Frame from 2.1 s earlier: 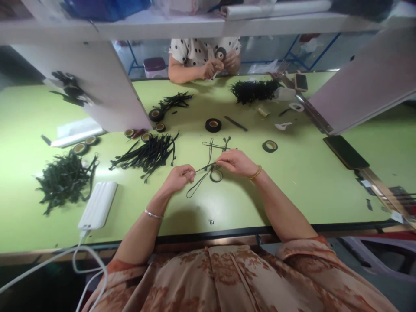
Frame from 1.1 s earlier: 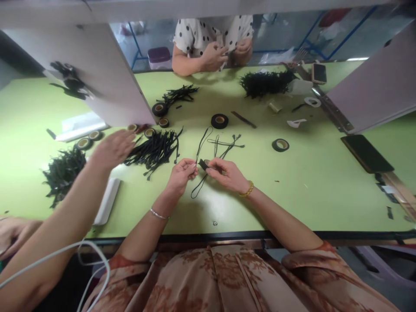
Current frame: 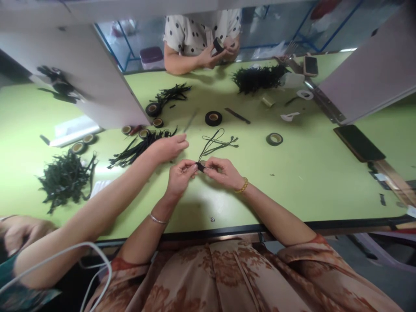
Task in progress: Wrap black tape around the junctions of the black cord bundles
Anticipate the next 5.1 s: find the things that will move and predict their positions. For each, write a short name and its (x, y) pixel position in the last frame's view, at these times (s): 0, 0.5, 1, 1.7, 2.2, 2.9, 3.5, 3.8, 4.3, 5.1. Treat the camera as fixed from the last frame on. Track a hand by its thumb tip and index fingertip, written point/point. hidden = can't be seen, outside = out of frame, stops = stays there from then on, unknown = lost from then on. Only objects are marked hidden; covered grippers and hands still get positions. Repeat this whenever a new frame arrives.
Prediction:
black tape roll: (201, 166) (201, 167) (204, 168) (203, 166) (205, 169) (205, 174) (201, 173) (207, 171) (208, 168) (205, 174)
looped black cord bundle: (202, 155) (204, 158) (204, 163) (212, 172) (200, 175) (198, 171) (195, 169) (203, 176) (208, 177) (198, 172)
left hand: (200, 166)/(195, 166) (201, 170)/(194, 168) (202, 172)/(199, 170) (201, 173)/(202, 174) (206, 179)/(201, 171) (198, 172)/(192, 168) (196, 169)/(194, 170) (203, 176)/(204, 179) (206, 178)/(206, 182) (199, 171)/(197, 174)
right hand: (204, 171)/(209, 173) (202, 170)/(206, 171) (202, 167)/(206, 174) (217, 149)/(208, 156) (206, 175)/(204, 164) (207, 181)/(202, 172) (204, 183)/(203, 177) (205, 165)/(207, 166) (204, 168)/(211, 162) (208, 180)/(213, 172)

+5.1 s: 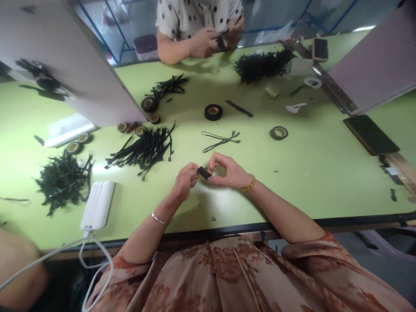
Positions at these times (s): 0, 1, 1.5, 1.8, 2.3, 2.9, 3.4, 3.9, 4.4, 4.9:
black tape roll: (204, 173) (211, 167) (212, 165) (209, 175) (214, 181) (210, 166) (208, 175) (210, 179) (211, 177) (210, 166)
looped black cord bundle: (197, 171) (210, 178) (209, 175) (203, 169) (215, 177) (213, 175) (205, 169) (208, 172) stops
left hand: (198, 170)/(196, 172) (204, 180)/(205, 186) (207, 177)/(205, 181) (203, 168)/(199, 175) (211, 178)/(206, 185) (213, 177)/(205, 183) (200, 165)/(199, 177) (205, 173)/(201, 179) (205, 178)/(204, 179) (201, 178)/(204, 181)
right hand: (208, 180)/(213, 171) (205, 171)/(207, 169) (210, 164)/(221, 157) (210, 177)/(218, 176) (216, 162)/(218, 166) (208, 165)/(219, 156) (210, 179)/(218, 174) (213, 174)/(217, 175) (212, 173)/(215, 176) (206, 171)/(211, 163)

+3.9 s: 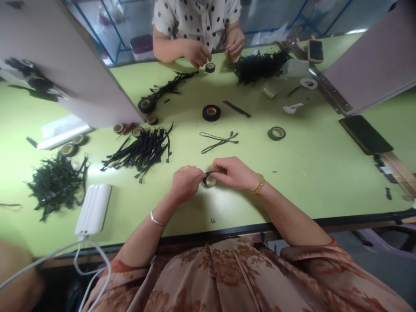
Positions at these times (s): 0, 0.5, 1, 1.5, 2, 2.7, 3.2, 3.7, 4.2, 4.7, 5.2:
black tape roll: (209, 180) (210, 178) (209, 168) (208, 165) (209, 167) (211, 177) (210, 167) (204, 172) (207, 173) (211, 171) (207, 167)
looped black cord bundle: (207, 173) (205, 176) (206, 175) (207, 173) (203, 171) (209, 179) (212, 176) (199, 165) (200, 169) (210, 179) (200, 168)
left hand: (204, 174)/(200, 181) (204, 180)/(203, 181) (200, 180)/(203, 182) (208, 175)/(202, 181) (202, 172)/(201, 180) (209, 179)/(202, 185) (210, 180)/(204, 185) (197, 169)/(200, 171) (200, 172)/(199, 176) (208, 181)/(206, 183) (201, 170)/(200, 179)
right hand: (212, 175)/(216, 177) (211, 175)/(214, 177) (205, 172)/(210, 165) (205, 166)/(217, 159) (207, 171)/(218, 161) (207, 169)/(210, 170) (208, 165)/(217, 157) (210, 179)/(210, 175) (213, 173)/(214, 171) (205, 174)/(207, 169) (208, 172)/(216, 164)

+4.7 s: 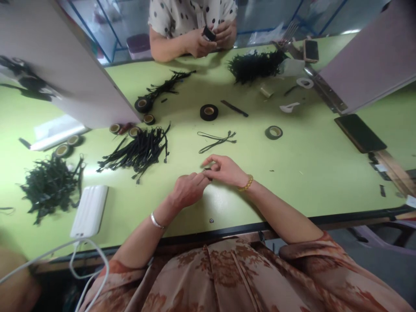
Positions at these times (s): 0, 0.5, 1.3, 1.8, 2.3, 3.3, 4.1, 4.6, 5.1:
black tape roll: (208, 171) (204, 167) (207, 177) (206, 167) (207, 166) (201, 166) (201, 165) (207, 174) (206, 165)
looped black cord bundle: (208, 179) (198, 168) (204, 173) (199, 169) (209, 174) (204, 164) (200, 169) (202, 175) (203, 173)
left hand: (205, 180)/(203, 183) (198, 170)/(198, 179) (200, 174)/(197, 174) (201, 174)/(202, 174) (207, 178)/(204, 182) (199, 171)/(197, 178) (196, 169)/(195, 172) (202, 179)/(204, 182) (200, 174)/(200, 177)
right hand: (203, 174)/(204, 169) (205, 172)/(214, 164) (207, 162)/(212, 166) (203, 166)/(209, 164) (205, 166)/(214, 158) (207, 169)/(208, 160) (202, 170)/(206, 174) (206, 170)/(206, 165) (206, 166)/(222, 160)

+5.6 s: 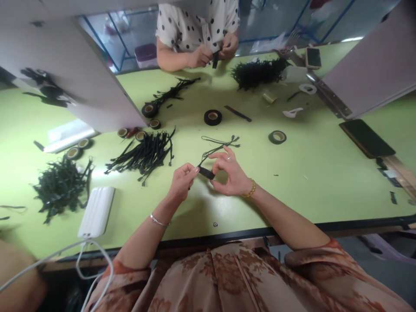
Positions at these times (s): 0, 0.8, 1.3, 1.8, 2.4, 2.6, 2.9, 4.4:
black tape roll: (207, 173) (211, 175) (212, 167) (208, 172) (209, 172) (211, 168) (208, 170) (207, 170)
looped black cord bundle: (199, 166) (212, 182) (202, 171) (200, 168) (210, 180) (206, 176) (199, 168) (199, 175)
left hand: (199, 168)/(193, 175) (214, 185)/(209, 188) (203, 171)/(200, 183) (201, 170)/(199, 176) (210, 181)/(209, 185) (207, 177)/(203, 185) (199, 166)/(193, 177) (203, 177)/(198, 186)
right hand: (213, 182)/(216, 176) (206, 176)/(210, 164) (212, 172)/(221, 162) (211, 166)/(213, 162) (206, 172)/(213, 162) (211, 169)/(222, 161) (212, 174)/(220, 166) (207, 168)/(210, 169)

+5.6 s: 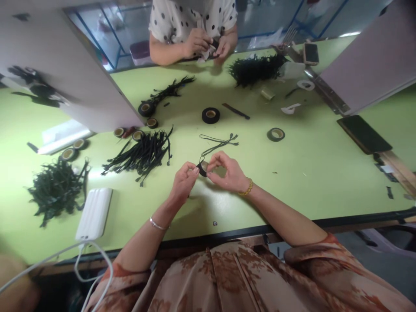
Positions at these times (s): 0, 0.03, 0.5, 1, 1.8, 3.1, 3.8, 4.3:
black tape roll: (203, 169) (203, 169) (208, 174) (211, 167) (211, 171) (209, 171) (208, 179) (209, 179)
looped black cord bundle: (197, 167) (197, 167) (203, 177) (201, 171) (205, 174) (204, 171) (202, 174) (202, 176)
left hand: (199, 169)/(197, 174) (200, 169)/(197, 174) (207, 179)/(204, 185) (201, 174)/(199, 183) (206, 177)/(208, 183) (201, 172)/(202, 178) (205, 173)/(200, 178) (204, 174)/(200, 181)
right hand: (206, 175)/(210, 167) (206, 175)/(210, 166) (203, 171)/(208, 163) (212, 171)/(223, 161) (208, 165)/(205, 155) (206, 171)/(206, 170) (203, 180)/(203, 175) (204, 181)/(205, 176)

